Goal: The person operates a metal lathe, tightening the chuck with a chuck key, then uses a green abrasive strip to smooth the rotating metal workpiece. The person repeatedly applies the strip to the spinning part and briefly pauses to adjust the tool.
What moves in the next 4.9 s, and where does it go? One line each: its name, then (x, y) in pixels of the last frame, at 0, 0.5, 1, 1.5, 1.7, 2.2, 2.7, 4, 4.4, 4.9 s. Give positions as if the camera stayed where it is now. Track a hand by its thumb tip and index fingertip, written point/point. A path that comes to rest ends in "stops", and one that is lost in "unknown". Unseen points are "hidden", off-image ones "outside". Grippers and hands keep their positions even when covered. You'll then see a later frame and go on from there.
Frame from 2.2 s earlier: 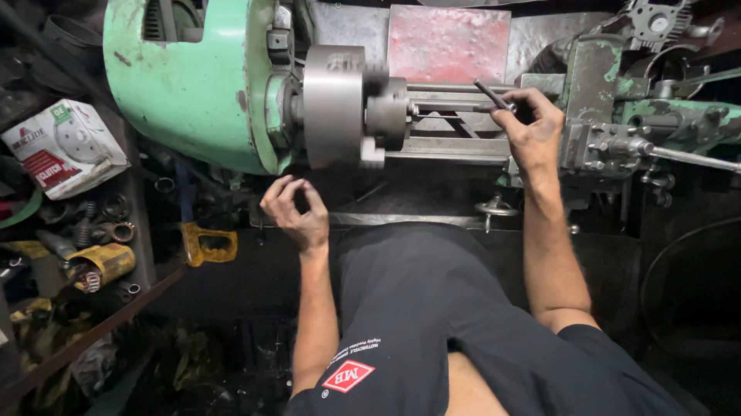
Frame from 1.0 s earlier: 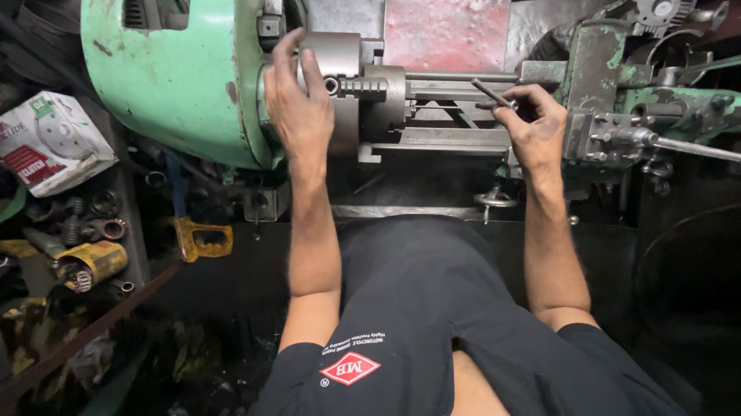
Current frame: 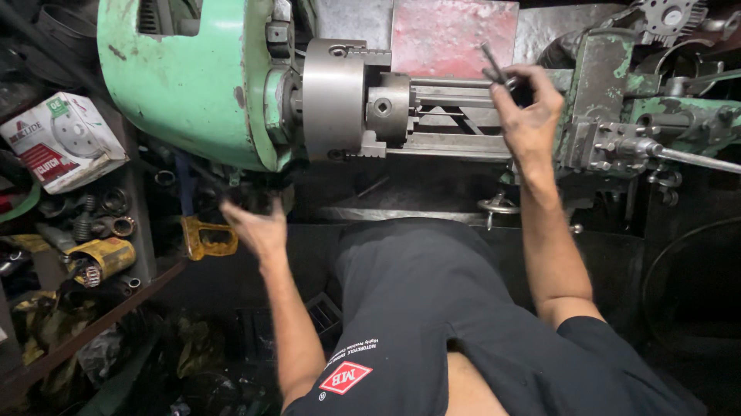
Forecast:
small T-handle chuck key: (497, 69) (475, 95) (481, 93) (495, 93) (501, 96) (498, 97) (497, 69) (459, 126) (460, 139) (470, 129)
left hand: (274, 197)/(230, 195) (290, 206)/(241, 189) (284, 199)/(244, 192) (285, 184)/(273, 178) (302, 175)/(297, 175) (302, 158)/(299, 157) (306, 163)/(299, 157) (290, 210)/(246, 188) (292, 207)/(244, 188) (286, 195)/(246, 187)
right hand: (494, 87)/(502, 75) (475, 109)/(482, 95) (481, 107)/(489, 93) (494, 108)/(503, 93) (499, 109)/(508, 95) (497, 112)/(506, 97) (494, 90)/(505, 76) (471, 141)/(470, 124) (472, 146)/(470, 131) (480, 137)/(484, 122)

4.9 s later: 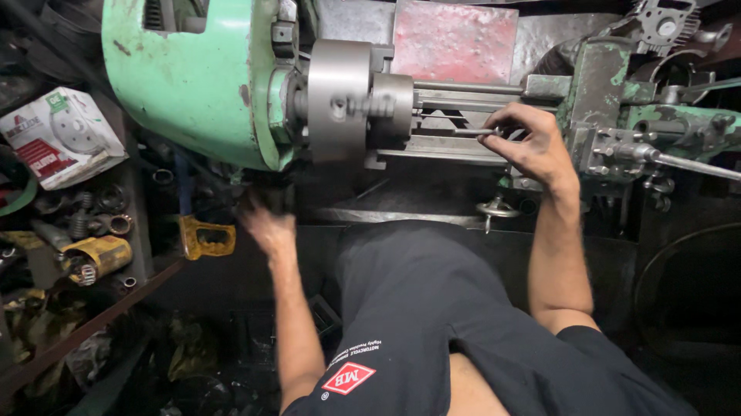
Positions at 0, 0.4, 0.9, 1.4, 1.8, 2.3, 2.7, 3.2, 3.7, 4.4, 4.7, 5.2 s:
small T-handle chuck key: (477, 132) (492, 127) (499, 137) (477, 160) (415, 150) (357, 110) (382, 90) (386, 116) (383, 141) (378, 155) (359, 178) (370, 192)
round steel lathe chuck: (340, 102) (340, 102) (340, 102) (335, 99) (335, 99) (335, 97) (335, 94) (325, 86) stops
left hand: (288, 194)/(249, 184) (285, 185)/(268, 179) (300, 180)/(300, 182) (306, 147)/(292, 122) (321, 78)/(301, 44) (320, 94)/(300, 82) (319, 104)/(304, 94) (368, 134)/(374, 112) (357, 158)/(376, 138) (374, 162)/(382, 135) (373, 172)/(374, 153) (370, 191)/(369, 181)
right hand: (486, 140)/(491, 125) (499, 138)/(505, 123) (503, 146)/(510, 132) (477, 172)/(496, 160) (430, 137)/(440, 124) (401, 94)/(384, 78) (424, 73)/(395, 69) (413, 112)/(398, 91) (404, 124)/(416, 125) (403, 145)/(403, 123) (402, 147)/(395, 123) (420, 201)/(415, 188)

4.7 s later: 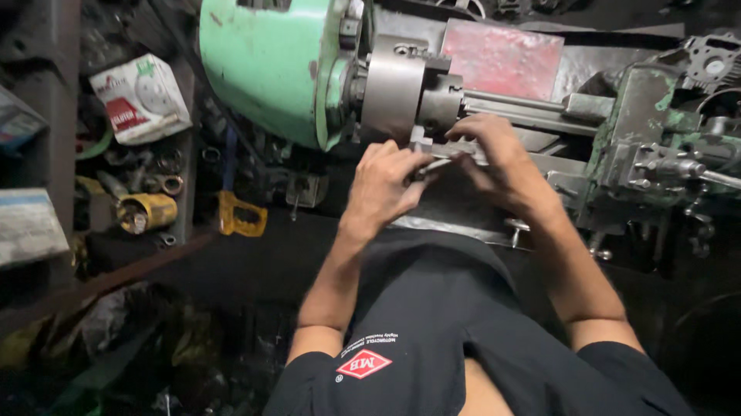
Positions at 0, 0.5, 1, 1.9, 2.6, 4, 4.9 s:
small T-handle chuck key: (435, 165) (406, 207) (419, 211) stops
large steel chuck key: hidden (402, 190) (402, 190) (399, 195) (388, 192) (415, 210) (398, 199)
left hand: (425, 180)/(429, 161) (401, 210)/(401, 201) (362, 200)/(357, 195) (395, 184)/(390, 179) (390, 206)/(389, 198) (401, 224)/(393, 220) (140, 157)/(125, 146)
right hand: (457, 158)/(455, 134) (462, 216)/(458, 204) (456, 219)/(453, 206) (421, 233)/(420, 223) (428, 216)/(421, 181) (437, 216)/(430, 193) (395, 199)/(403, 187)

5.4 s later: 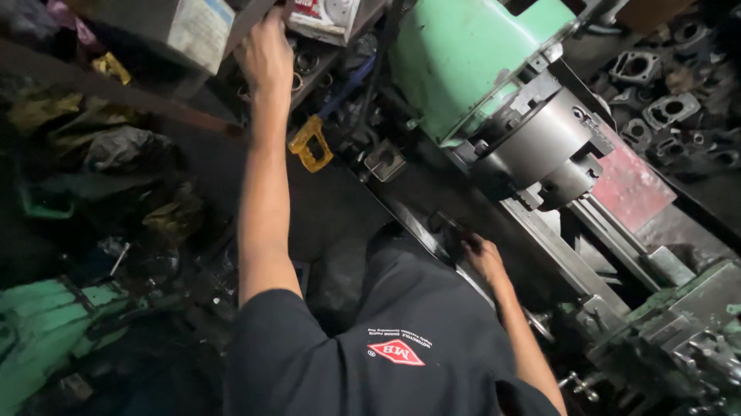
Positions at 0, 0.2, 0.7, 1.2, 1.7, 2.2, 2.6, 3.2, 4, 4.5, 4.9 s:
green abrasive strip: hidden (350, 55) (523, 241) (501, 267) (481, 276) (509, 256) (505, 266) (574, 245) (558, 237) (554, 231) (549, 229)
left hand: (280, 24)/(281, 16) (344, 86)/(339, 68) (503, 242)/(508, 233) (409, 171)/(390, 136) (467, 236)/(469, 224) (508, 263)/(514, 254) (510, 267)/(517, 262) (558, 251)/(560, 256) (549, 243)/(553, 250) (542, 234)/(549, 252) (537, 233)/(545, 254)
right hand: (460, 238)/(468, 230) (472, 239)/(476, 234) (529, 231)/(540, 215) (525, 269)/(526, 255) (516, 268)/(523, 258) (537, 253)/(553, 249) (533, 262)/(538, 250) (608, 236)/(619, 227) (588, 223)/(595, 215) (581, 216)/(590, 208) (576, 212)/(585, 203)

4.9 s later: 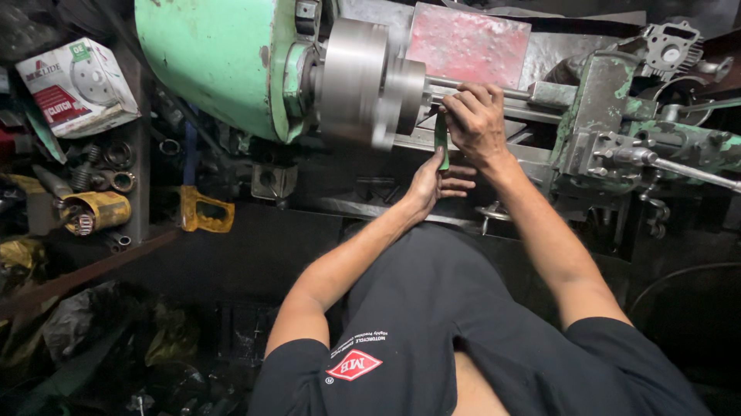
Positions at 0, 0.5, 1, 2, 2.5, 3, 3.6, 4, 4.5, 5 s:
left hand: (438, 147)/(460, 157) (437, 147)/(461, 157) (440, 148)/(466, 162) (445, 151)/(458, 148) (449, 152)/(464, 151) (447, 150)/(468, 152) (447, 151)/(471, 163) (453, 151)/(476, 164) (455, 153)/(474, 164) (455, 156)/(475, 162)
right hand: (445, 111)/(445, 99) (442, 112)/(442, 100) (447, 114)/(448, 104) (443, 113)/(442, 102) (447, 116)/(446, 105) (453, 117)/(452, 104) (449, 118)/(448, 104) (453, 116)/(453, 107) (456, 122)/(456, 111) (451, 121)/(449, 107)

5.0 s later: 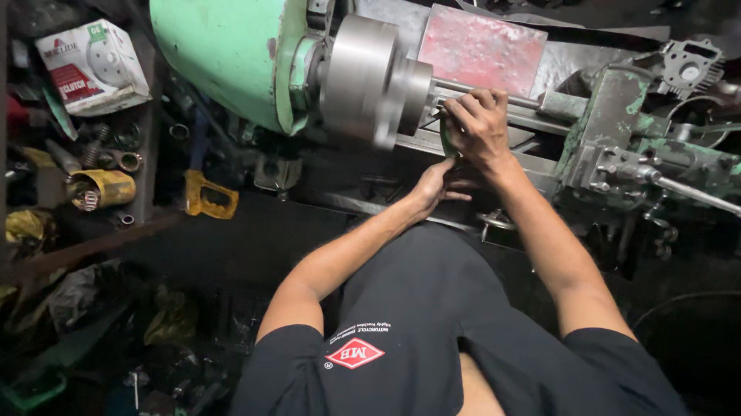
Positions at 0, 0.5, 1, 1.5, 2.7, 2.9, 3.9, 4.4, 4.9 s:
green abrasive strip: (447, 135) (482, 169) (460, 146) (456, 142) (451, 137) (449, 138) (449, 133) stops
left hand: (453, 154)/(473, 162) (478, 182)/(473, 157) (459, 153)/(466, 146) (455, 150)/(464, 145) (446, 142)/(464, 147) (446, 141)/(462, 144) (442, 148)/(457, 136) (443, 147)/(457, 133) (446, 145)/(462, 137)
right hand: (449, 118)/(446, 103) (499, 141)/(509, 127) (472, 114)/(483, 100) (462, 109)/(463, 95) (449, 108)/(450, 100) (449, 109)/(449, 101) (453, 110)/(457, 102) (450, 101)/(453, 97) (447, 101)/(449, 96)

